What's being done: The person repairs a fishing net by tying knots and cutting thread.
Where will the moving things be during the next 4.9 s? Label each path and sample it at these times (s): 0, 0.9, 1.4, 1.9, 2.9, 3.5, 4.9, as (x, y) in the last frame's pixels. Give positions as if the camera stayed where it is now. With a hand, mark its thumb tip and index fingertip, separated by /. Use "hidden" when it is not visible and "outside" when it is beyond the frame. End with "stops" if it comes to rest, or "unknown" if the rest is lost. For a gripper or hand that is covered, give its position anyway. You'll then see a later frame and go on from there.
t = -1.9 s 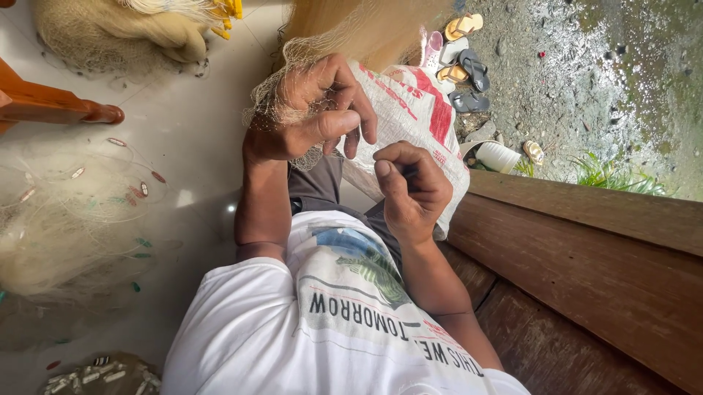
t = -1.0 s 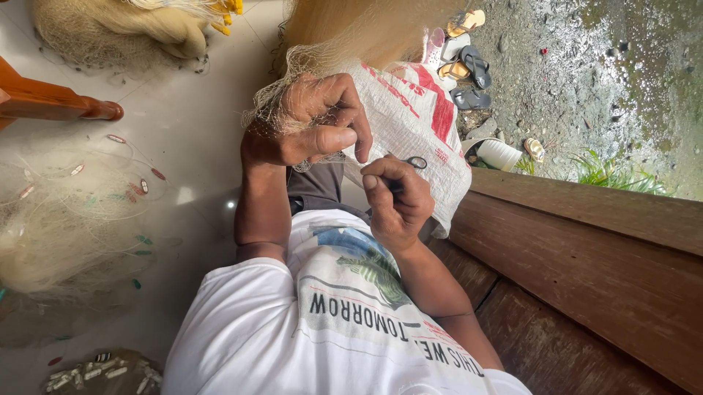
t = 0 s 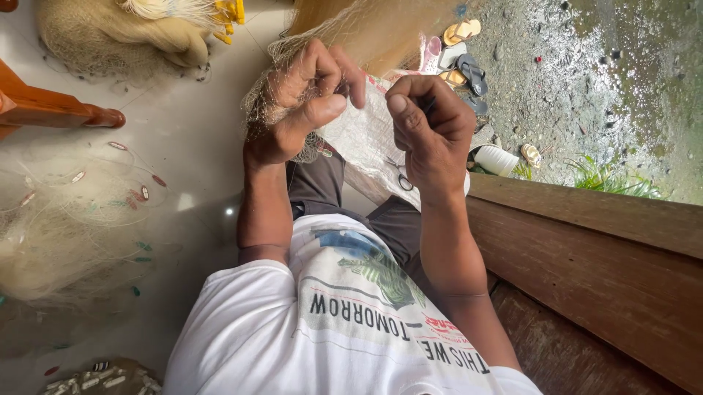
fine beige fishing net: (280, 82) (324, 72) (289, 68) (270, 84) (268, 84) (274, 78) (285, 95)
black netting needle: (424, 105) (431, 104) hidden hidden (469, 84) (497, 35) (359, 185)
left hand: (340, 101)/(324, 100) (341, 45)/(392, 28) (332, 51)/(336, 61) (359, 85)/(321, 77) (351, 106)/(342, 97) (363, 88)/(346, 86) (378, 117)/(353, 116)
right hand: (395, 100)/(392, 102) (401, 86)/(399, 95) (391, 94)/(389, 100) (391, 99)/(388, 100) (440, 81)/(434, 90) (456, 34)/(450, 40) (329, 161)/(326, 130)

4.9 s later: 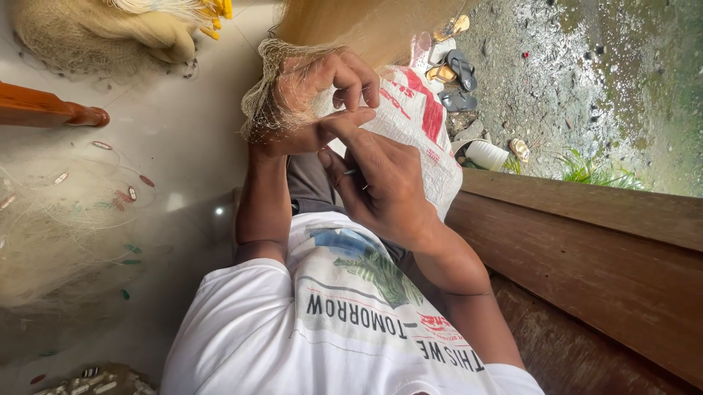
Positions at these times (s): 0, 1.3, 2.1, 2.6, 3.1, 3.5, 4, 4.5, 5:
fine beige fishing net: (281, 88) (260, 81) (274, 76) (266, 81) (263, 83) (269, 79) (269, 79) stops
black netting needle: (358, 179) (366, 64) (373, 89) (395, 64) (384, 66) (382, 55) (550, 121) (435, 113) (409, 148)
left hand: (376, 110)/(352, 109) (345, 60)/(328, 49) (364, 55)/(354, 46) (361, 60)/(345, 48) (358, 65)/(343, 49) (376, 63)/(358, 55) (362, 67)/(353, 59) (349, 63)/(342, 49) (343, 58)/(339, 46)
right hand: (328, 155)/(324, 123) (376, 66)/(368, 54) (370, 127)/(376, 110) (398, 75)/(391, 59) (392, 73)/(401, 67) (384, 72)/(381, 37) (552, 128)/(557, 115) (406, 97)/(411, 90) (378, 131)/(374, 128)

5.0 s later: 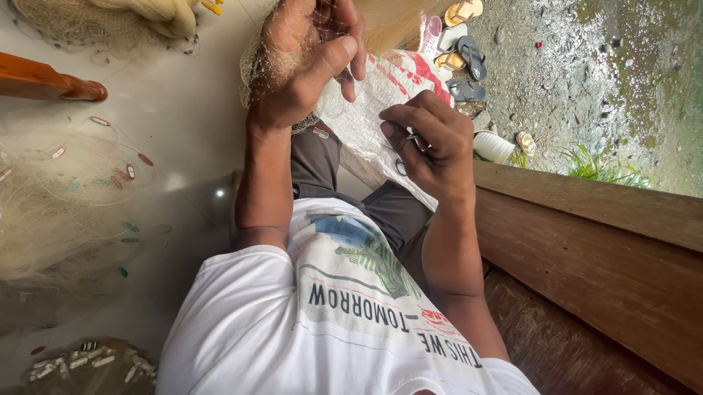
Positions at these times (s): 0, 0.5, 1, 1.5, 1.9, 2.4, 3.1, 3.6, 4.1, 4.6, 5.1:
fine beige fishing net: (268, 59) (262, 60) (278, 37) (297, 29) (293, 34) (292, 35) (291, 39) (290, 41) (297, 45) (281, 45) (255, 58)
black netting needle: (417, 139) (402, 144) (426, 145) (449, 136) (443, 136) (433, 134) (420, 141) (416, 153) (391, 170) (374, 167) (464, 134)
left hand: (353, 41)/(350, 28) (347, 45)/(347, 36) (386, 10)/(365, 48) (406, 17)/(389, 35) (402, 13)/(363, 36) (390, 17)/(399, 35) (382, 34)/(369, 37) (382, 34)/(370, 41) (388, 37)/(373, 47) (382, 39)/(371, 46) (346, 7)/(352, 13)
right hand: (386, 120)/(382, 118) (379, 124)/(374, 123) (390, 119)/(387, 119) (403, 117)/(401, 116) (396, 120)/(394, 118) (390, 120)/(385, 121) (378, 125)/(374, 123) (373, 131)/(368, 129) (367, 140)/(350, 141) (355, 148)/(347, 145) (454, 126)/(469, 99)

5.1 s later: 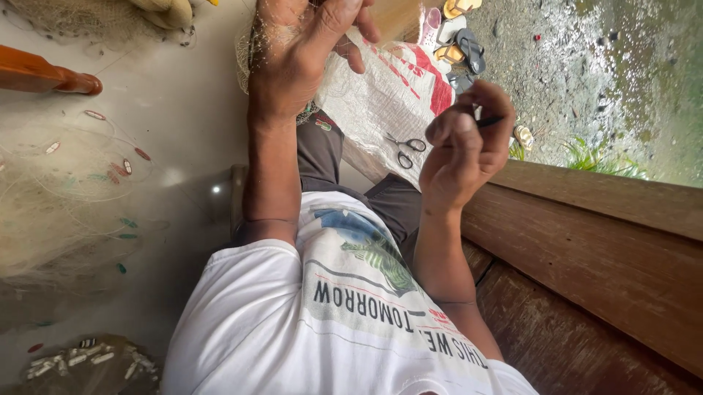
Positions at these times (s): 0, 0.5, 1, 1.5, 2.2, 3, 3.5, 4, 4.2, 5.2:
fine beige fishing net: (261, 46) (277, 29) (301, 26) (316, 29) (334, 32) (332, 30) (301, 41) (293, 42) (295, 43) (299, 42)
black netting needle: hidden (437, 116) (410, 113) (397, 107) (378, 98) stops
small black-handled scissors: (404, 148) (404, 148) (404, 148) (403, 148) (401, 148) (417, 165) (429, 95) (414, 87) (412, 88) (419, 88)
left hand: outside outside/(374, 4) outside/(394, 8) (390, 6)/(391, 17) (406, 8)/(403, 20) (407, 12)/(407, 25) (381, 20)/(386, 40) (384, 29)/(386, 60) (385, 32)/(388, 64) (388, 33)/(384, 52)
right hand: (461, 117)/(477, 89) (428, 101)/(419, 88) (402, 101)/(385, 90) (395, 123)/(393, 116) (408, 161)/(410, 147) (422, 195)/(410, 155) (432, 123)/(438, 77) (426, 105)/(421, 69) (426, 105)/(419, 71) (433, 108)/(427, 69)

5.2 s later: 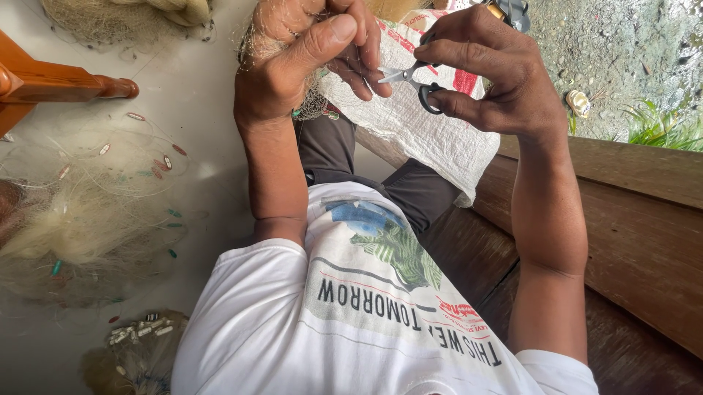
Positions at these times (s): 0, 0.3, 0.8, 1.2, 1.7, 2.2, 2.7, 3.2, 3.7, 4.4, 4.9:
fine beige fishing net: (259, 46) (261, 46) (261, 46) (259, 48) (260, 48) (261, 51) (263, 54) (267, 50) (269, 51) (270, 62) (264, 61)
small black-handled scissors: (411, 76) (411, 79) (413, 79) (409, 79) (410, 77) (410, 79) (427, 74) (434, 69) (401, 86) (421, 59) (409, 59)
left hand: (351, 25)/(360, 43) (357, 28)/(367, 49) (356, 27)/(364, 50) (356, 33)/(364, 49) (358, 35)/(367, 55) (363, 35)/(370, 60) (359, 23)/(378, 33) (376, 25)/(372, 22) (373, 36)/(334, 39) (381, 31)/(344, 38) (377, 31)/(331, 35)
right hand: (430, 96)/(421, 53) (428, 97)/(421, 55) (430, 97)/(424, 56) (422, 100)/(419, 56) (433, 86)/(421, 54) (432, 92)/(420, 57) (439, 85)/(439, 54) (435, 90)/(442, 44) (398, 115)/(412, 68) (423, 86)/(446, 45) (411, 87)/(428, 51)

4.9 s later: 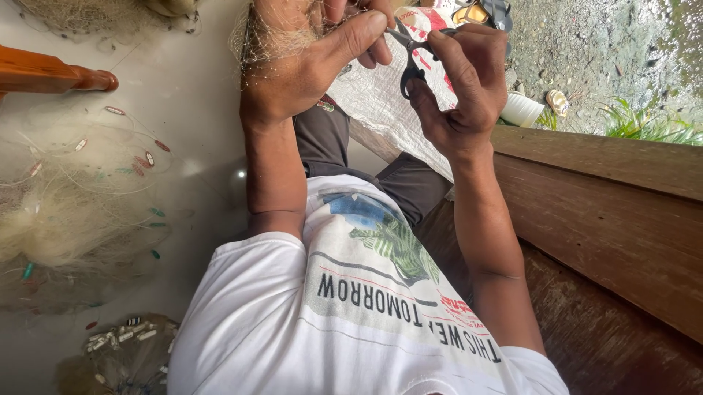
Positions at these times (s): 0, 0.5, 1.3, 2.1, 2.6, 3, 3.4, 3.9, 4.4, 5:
fine beige fishing net: (267, 44) (264, 44) (260, 48) (271, 32) (300, 47) (279, 45) (288, 58) (329, 101) (326, 92) (283, 58)
black netting needle: hidden hidden hidden hidden hidden hidden (554, 142) (566, 98) (498, 26) outside
small black-handled scissors: (412, 47) (409, 47) (403, 48) (423, 105) (406, 124) (406, 124) (406, 124) (406, 124) hidden hidden
left hand: (383, 16)/(337, 19) (379, 20)/(333, 28) (375, 48)/(327, 41) outside/(316, 7) outside outside outside (328, 1)/(274, 8) (334, 7)/(282, 18) (310, 1)/(257, 33)
right hand: (414, 75)/(432, 38) (409, 78)/(429, 36) (407, 75)/(422, 37) (420, 115)/(430, 103) (356, 77)/(366, 51) (323, 54)/(319, 57) (515, 137)/(540, 98) (463, 86)/(529, 22) (442, 4)/(424, 9) outside

